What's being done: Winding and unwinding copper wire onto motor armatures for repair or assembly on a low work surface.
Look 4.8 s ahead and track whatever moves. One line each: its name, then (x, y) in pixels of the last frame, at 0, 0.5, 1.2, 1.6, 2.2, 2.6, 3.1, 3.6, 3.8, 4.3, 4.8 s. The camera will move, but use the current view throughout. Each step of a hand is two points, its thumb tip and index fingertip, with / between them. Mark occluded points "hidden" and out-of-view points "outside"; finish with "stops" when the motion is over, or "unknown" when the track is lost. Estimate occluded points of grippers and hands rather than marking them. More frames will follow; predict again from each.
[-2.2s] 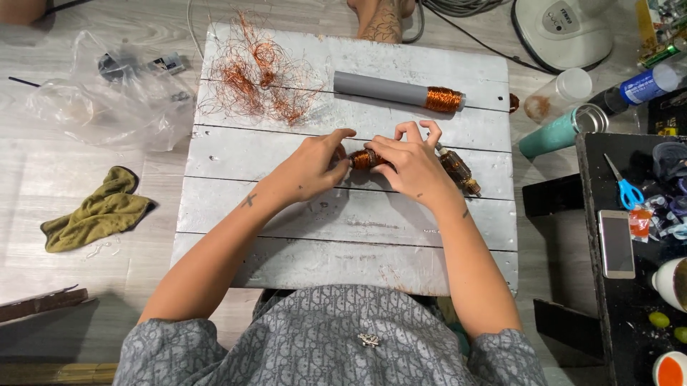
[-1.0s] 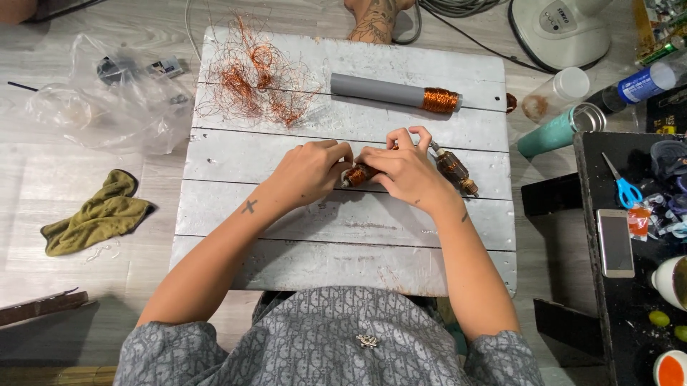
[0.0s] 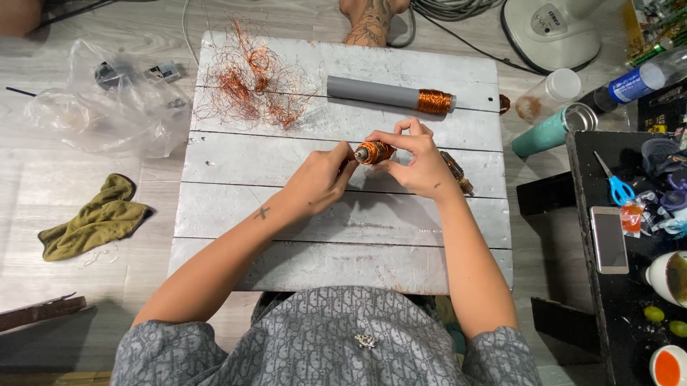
copper-wound motor armature: (377, 151) (373, 152) (363, 173) (369, 168) (377, 151) (378, 143) (361, 167) (375, 156) (375, 148) (367, 159) (364, 173)
left hand: (351, 161)/(350, 166) (350, 188)/(350, 193) (334, 165)/(339, 164) (332, 163)/(345, 157) (340, 166)/(346, 165) (341, 169)/(343, 175) (331, 156)/(334, 162) (335, 157)/(341, 160) (337, 161)/(343, 163) (345, 177)/(345, 182) (331, 163)/(334, 168)
right hand: (374, 168)/(372, 139) (367, 165)/(370, 137) (366, 179)/(354, 161) (373, 177)/(358, 153) (375, 168)/(373, 139) (372, 156)/(375, 130) (368, 176)/(360, 155) (372, 169)/(371, 142) (370, 164)/(371, 137) (362, 172)/(363, 147) (368, 183)/(357, 159)

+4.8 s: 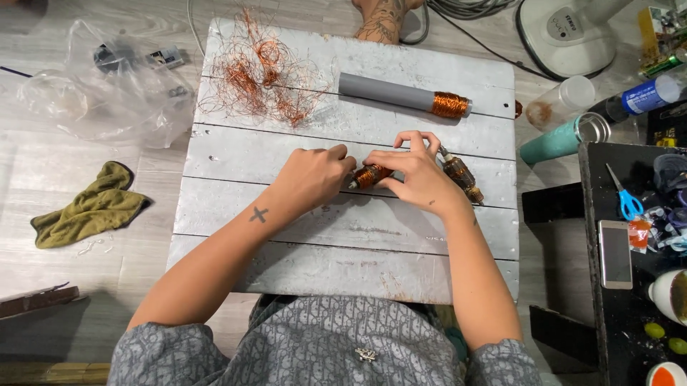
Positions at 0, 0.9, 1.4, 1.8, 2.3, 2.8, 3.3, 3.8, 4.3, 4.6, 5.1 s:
copper-wound motor armature: (374, 175) (385, 158) (376, 162) (371, 161) (371, 163) (368, 163) (370, 163) (380, 162) (397, 158) (411, 160) hidden
left hand: (341, 162)/(343, 168) (358, 174)/(350, 183) (354, 174)/(345, 181) (358, 174)/(346, 178) (353, 177)/(344, 177) (341, 155)/(363, 136) (332, 141)/(349, 107) (360, 167)/(377, 140) (383, 181)/(403, 159) (404, 184)/(412, 175) (452, 182)/(465, 177)
right hand: (377, 185)/(368, 160) (379, 175)/(382, 147) (374, 173)/(368, 148) (375, 172)/(366, 148) (375, 174)/(366, 150) (367, 171)/(365, 152) (366, 174)/(364, 149) (460, 147)/(463, 133) (467, 188)/(469, 159) (496, 196)/(488, 178) (459, 198)/(462, 197)

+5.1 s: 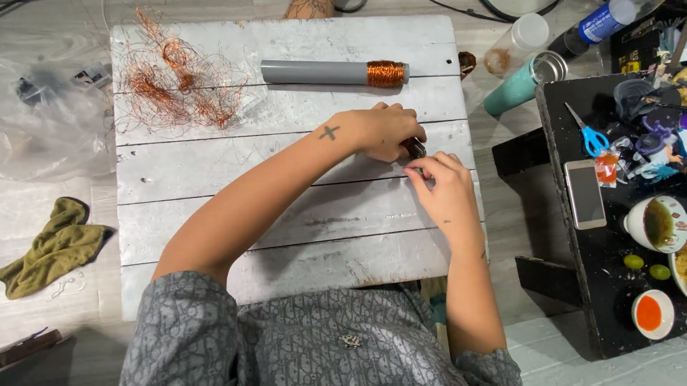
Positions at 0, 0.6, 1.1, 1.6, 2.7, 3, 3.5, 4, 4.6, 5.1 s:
dark, sparsely wound motor armature: (412, 145) (430, 116) (328, 98) (299, 113) (291, 130) (286, 128) (283, 170) (244, 218) (234, 223) (215, 227)
left hand: (401, 153)/(415, 145) (415, 124)/(422, 102) (343, 112)/(334, 81) (281, 124)/(304, 101) (290, 147)/(305, 136) (280, 133)/(290, 129) (288, 186)/(292, 162) (250, 230)/(261, 205) (239, 233)/(253, 210) (219, 237)/(230, 215)
right hand: (408, 169)/(410, 167) (414, 171)/(411, 169) (345, 145)/(342, 148) (339, 147)/(330, 156) (346, 158)/(326, 166) (332, 168)/(315, 176) (357, 134)/(328, 136) (323, 141)/(298, 157) (354, 137)/(303, 137) (347, 131)/(314, 141)

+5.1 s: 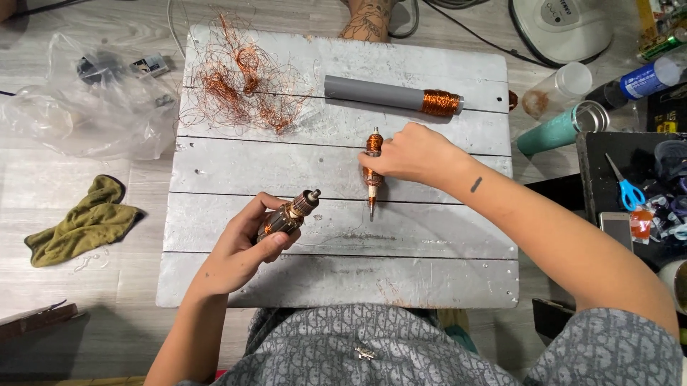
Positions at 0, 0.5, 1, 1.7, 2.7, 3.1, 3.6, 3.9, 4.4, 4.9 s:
copper-wound motor armature: (372, 163) (414, 199) (451, 181) stops
dark, sparsely wound motor armature: (282, 222) (318, 232) (337, 191) (334, 160) (338, 185) (343, 215) (345, 173) (344, 171) (335, 161) (340, 204)
left hand: (285, 232)/(295, 213) (321, 242)/(329, 224) (340, 204)/(341, 183) (335, 172)/(338, 154) (337, 196)/(330, 179) (340, 229)/(334, 210) (349, 187)/(335, 173) (350, 182)/(337, 168) (339, 169)/(324, 157) (339, 212)/(331, 194)
right hand: (398, 149)/(365, 155) (448, 199)/(420, 183) (471, 191)/(462, 168) (348, 189)/(340, 201) (348, 204)/(343, 211) (361, 195)/(365, 199) (356, 193)/(346, 199) (355, 193)/(350, 202) (353, 177)/(345, 188) (358, 178)/(351, 186)

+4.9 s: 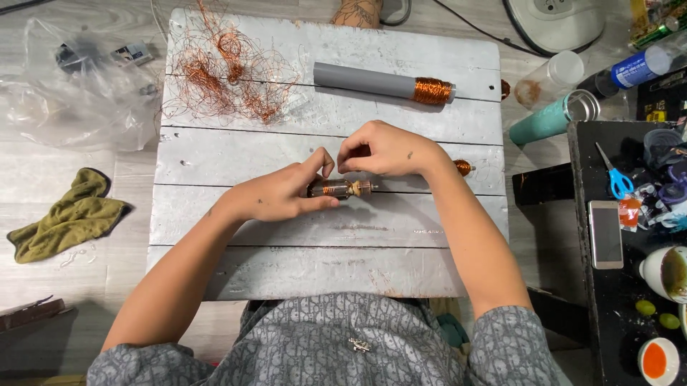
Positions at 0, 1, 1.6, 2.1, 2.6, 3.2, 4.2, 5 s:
copper-wound motor armature: (459, 167) (438, 168) (442, 167) (444, 153) (430, 155) (449, 157) stops
dark, sparsely wound motor armature: (330, 191) (339, 155) (333, 154) (337, 166) (354, 172) (319, 107) (348, 153) (329, 140)
left hand: (329, 199)/(320, 180) (345, 166)/(343, 139) (338, 164)/(336, 139) (341, 176)/(342, 147) (359, 184)/(366, 153) (329, 122)/(325, 93) (336, 156)/(349, 133) (327, 156)/(330, 119)
right hand: (348, 163)/(341, 172) (430, 185)/(430, 154) (432, 185)/(430, 158) (432, 168)/(440, 145) (420, 168)/(428, 142) (431, 177)/(439, 129) (382, 160)/(377, 103) (355, 161)/(345, 159)

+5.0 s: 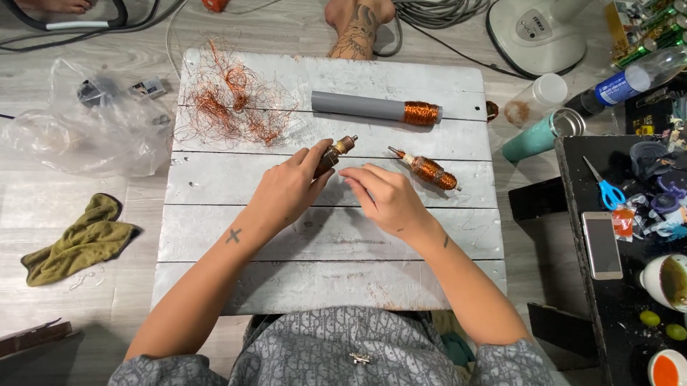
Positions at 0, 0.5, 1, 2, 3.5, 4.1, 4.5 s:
dark, sparsely wound motor armature: (326, 160) (321, 153) (320, 146) (339, 192) (348, 207) (338, 165) (347, 153)
left hand: (325, 174)/(327, 141) (332, 164)/(328, 137) (323, 151)/(319, 128) (346, 203)/(338, 184) (342, 219)/(341, 208) (338, 179)/(330, 163) (346, 168)/(344, 155)
right hand: (349, 177)/(341, 176) (347, 178)/(336, 170) (349, 179)/(343, 179) (353, 188)/(356, 193) (364, 175)/(366, 183) (355, 173)/(354, 180) (365, 166)/(363, 183)

